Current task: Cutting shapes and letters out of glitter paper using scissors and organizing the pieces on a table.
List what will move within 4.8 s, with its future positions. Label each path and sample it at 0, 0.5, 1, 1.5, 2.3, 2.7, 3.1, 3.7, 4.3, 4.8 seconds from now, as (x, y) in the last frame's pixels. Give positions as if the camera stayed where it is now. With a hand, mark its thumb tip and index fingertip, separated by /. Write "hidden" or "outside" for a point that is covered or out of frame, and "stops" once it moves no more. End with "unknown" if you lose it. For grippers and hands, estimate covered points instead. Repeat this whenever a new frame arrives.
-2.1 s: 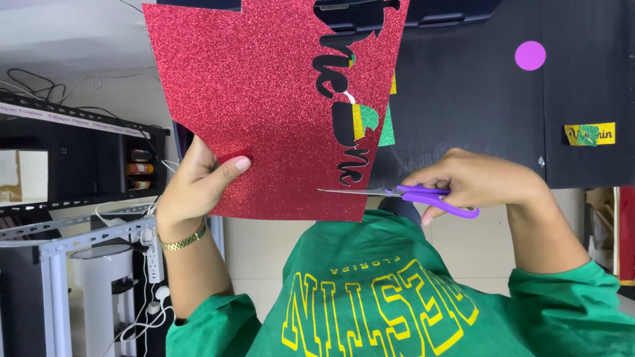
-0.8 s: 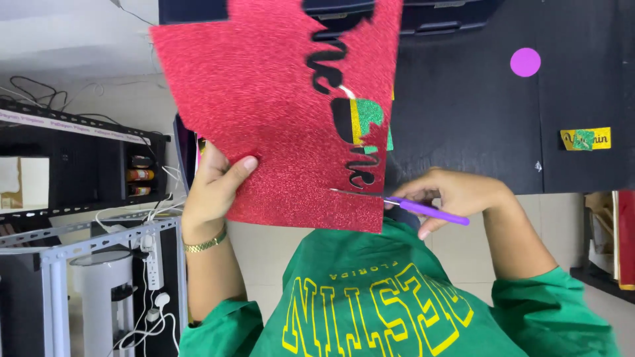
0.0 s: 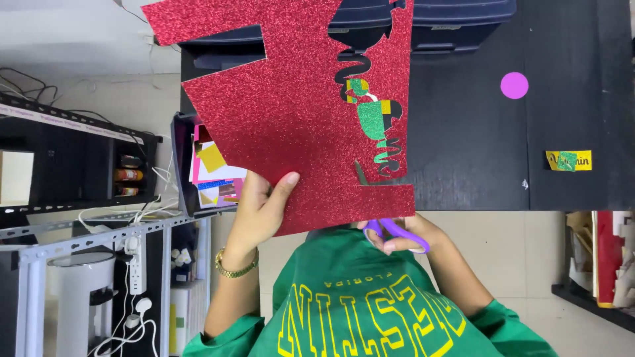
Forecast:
large red glitter sheet: (298, 109) (293, 109) (291, 110) (311, 122) (315, 135) (314, 136) (302, 132) (301, 151) (311, 161) (311, 157)
purple-handled scissors: (385, 226) (374, 221) (369, 218) (376, 226) (381, 236) (381, 236) (378, 224) (407, 219) (415, 207) (417, 208)
left hand: (289, 173)/(282, 151) (293, 168)/(289, 155) (290, 166)/(286, 150) (305, 173)/(300, 160) (310, 185)/(307, 167) (308, 188)/(304, 167) (299, 180)/(292, 154) (263, 194)/(270, 177) (276, 199)/(286, 188) (277, 193)/(280, 187)
right hand: (380, 249)/(363, 228) (363, 237)/(354, 214) (359, 231)/(359, 222) (356, 225)/(363, 226) (379, 211)/(384, 212) (356, 229)/(361, 231) (360, 233)/(364, 235) (423, 259)/(410, 237) (435, 249)/(405, 219) (443, 248)/(406, 220)

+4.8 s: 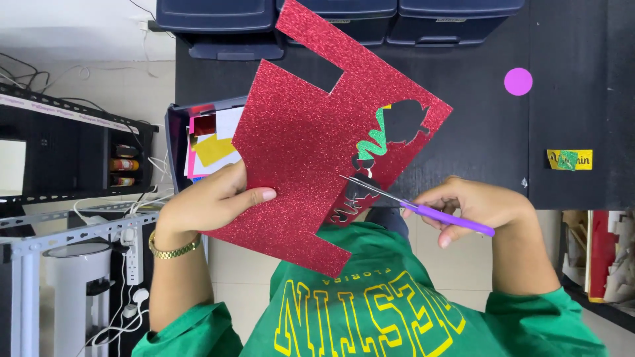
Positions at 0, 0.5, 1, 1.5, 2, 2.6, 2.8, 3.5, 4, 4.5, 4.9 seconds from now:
large red glitter sheet: (308, 154) (285, 142) (295, 145) (297, 152) (315, 165) (319, 168) (316, 167) (319, 154) (334, 159) (323, 146) (328, 148)
purple-handled scissors: (415, 207) (414, 205) (411, 213) (409, 213) (408, 201) (406, 201) (405, 199) (413, 207) (389, 189) (377, 196) (380, 202)
left hand: (272, 191)/(275, 184) (256, 187)/(263, 177) (265, 191)/(272, 176) (267, 193)/(275, 176) (292, 198)/(277, 203) (291, 199)/(286, 193) (289, 198)/(287, 187) (294, 180)/(296, 155) (309, 185)/(310, 152) (302, 180)/(297, 148) (309, 184)/(303, 152)
right hand: (440, 249)/(404, 219) (440, 246)/(405, 217) (435, 255)/(404, 225) (426, 254)/(409, 229) (420, 241)/(404, 213) (420, 241)/(406, 214) (420, 240)/(407, 214) (449, 246)/(407, 229) (399, 224)/(378, 214) (389, 228)/(371, 220) (381, 228)/(363, 203)

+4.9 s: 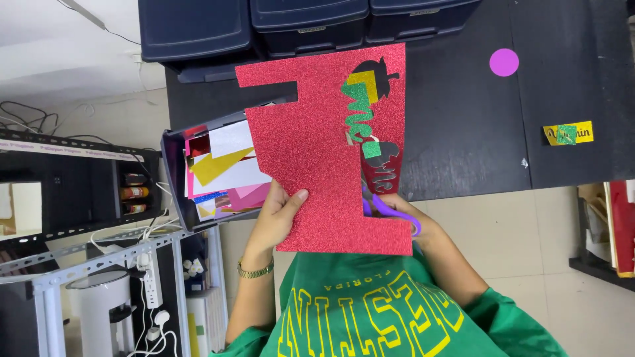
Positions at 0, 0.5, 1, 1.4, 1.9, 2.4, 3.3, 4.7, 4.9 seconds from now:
large red glitter sheet: (316, 154) (325, 164) (334, 168) (335, 170) (339, 172) (335, 171) (347, 179) (517, 150) (530, 142)
purple-handled scissors: (375, 200) (370, 184) (378, 202) (382, 209) (369, 174) (359, 144) (370, 143) (591, 105) (611, 91)
left hand: (301, 191)/(292, 160) (311, 190)/(301, 155) (322, 192)/(313, 161) (326, 195)/(317, 166) (332, 197)/(324, 172) (327, 196)/(318, 168) (341, 200)/(332, 172) (509, 162)/(507, 146) (526, 152)/(520, 137)
right hand: (379, 226)/(360, 203) (365, 209)/(359, 177) (371, 224)/(355, 202) (364, 219)/(362, 201) (364, 222)/(362, 209) (359, 222)/(359, 205) (359, 212)/(362, 198) (494, 164)/(496, 154) (512, 153)/(513, 143)

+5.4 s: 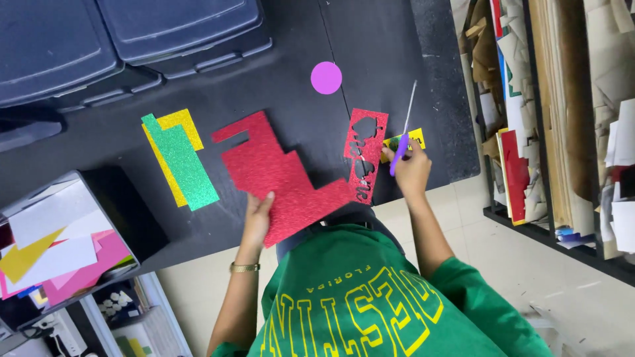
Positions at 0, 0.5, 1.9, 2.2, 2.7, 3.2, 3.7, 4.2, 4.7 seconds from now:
large red glitter sheet: (273, 180) (257, 182) (191, 213) (196, 215) (141, 232) (110, 250) (173, 176) (153, 181) (153, 181)
purple-handled scissors: (405, 137) (408, 129) (301, 161) (286, 169) (275, 185) stops
red glitter strip with letter cutouts: (364, 155) (372, 147) (385, 149) stops
green and gold glitter paper pieces: (179, 161) (179, 161) (179, 161) (179, 161) (167, 163) (139, 173) (143, 148) (136, 186) (76, 204)
gold and green lettered scrap: (405, 144) (403, 136) (389, 144) stops
left hand: (273, 191)/(264, 175) (261, 199)/(252, 185) (191, 233)/(179, 220) (186, 235)/(176, 220) (131, 275)/(127, 262) (102, 293)/(103, 286) (160, 201)/(147, 186) (123, 248)/(89, 237) (28, 233)/outside
right hand: (384, 148)/(402, 140) (386, 140)/(399, 131) (325, 176)/(324, 155) (295, 170)/(298, 158) (168, 164)/(169, 113) (160, 149)/(139, 118) (206, 101)/(200, 66) (174, 151)/(163, 125) (172, 159)/(162, 134)

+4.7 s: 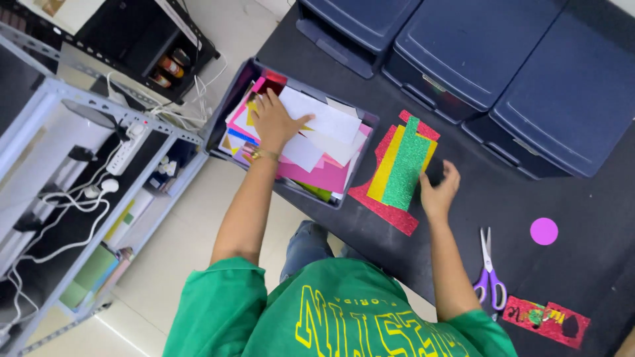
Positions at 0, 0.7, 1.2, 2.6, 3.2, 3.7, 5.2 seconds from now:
long gold paper strip: (255, 107) (265, 139) (257, 150) (335, 145) (340, 153) (364, 173) (397, 160)
silvery white paper strip: (319, 115) (294, 111) (299, 137) (396, 174) (400, 162) (398, 172) (417, 157)
gold glitter square: hidden hidden hidden (363, 167) (379, 198) (376, 203) (391, 175)
white card piece: (339, 147) (339, 147) (339, 147) (339, 147) (339, 147) (339, 147) (337, 129)
left hand: (312, 119)/(269, 90) (255, 101)/(256, 94) (229, 120)/(228, 82) (323, 149)/(331, 142) (328, 155)/(337, 160) (349, 177)/(354, 155) (313, 134)/(314, 107)
right hand: (423, 174)/(446, 160) (378, 174)/(396, 157) (318, 159)/(320, 150) (373, 192)/(421, 176) (396, 188)/(393, 178) (396, 202)/(401, 187) (404, 193)/(422, 188)

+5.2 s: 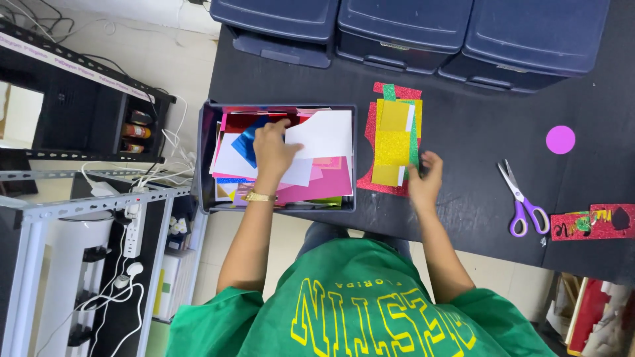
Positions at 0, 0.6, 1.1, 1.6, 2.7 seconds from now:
white card piece: (320, 134) (417, 171) (598, 171) outside outside
purple paper circle: (561, 140) (561, 140) (561, 140) (561, 140) (615, 140)
left hand: (300, 149)/(289, 124) (380, 211)/(376, 221) (423, 187)/(423, 184) (491, 214)/(495, 196) (619, 132)/(615, 126)
right hand: (411, 165)/(427, 152) (403, 187)/(403, 170) (555, 184)/(549, 180) (619, 161)/(631, 156) outside

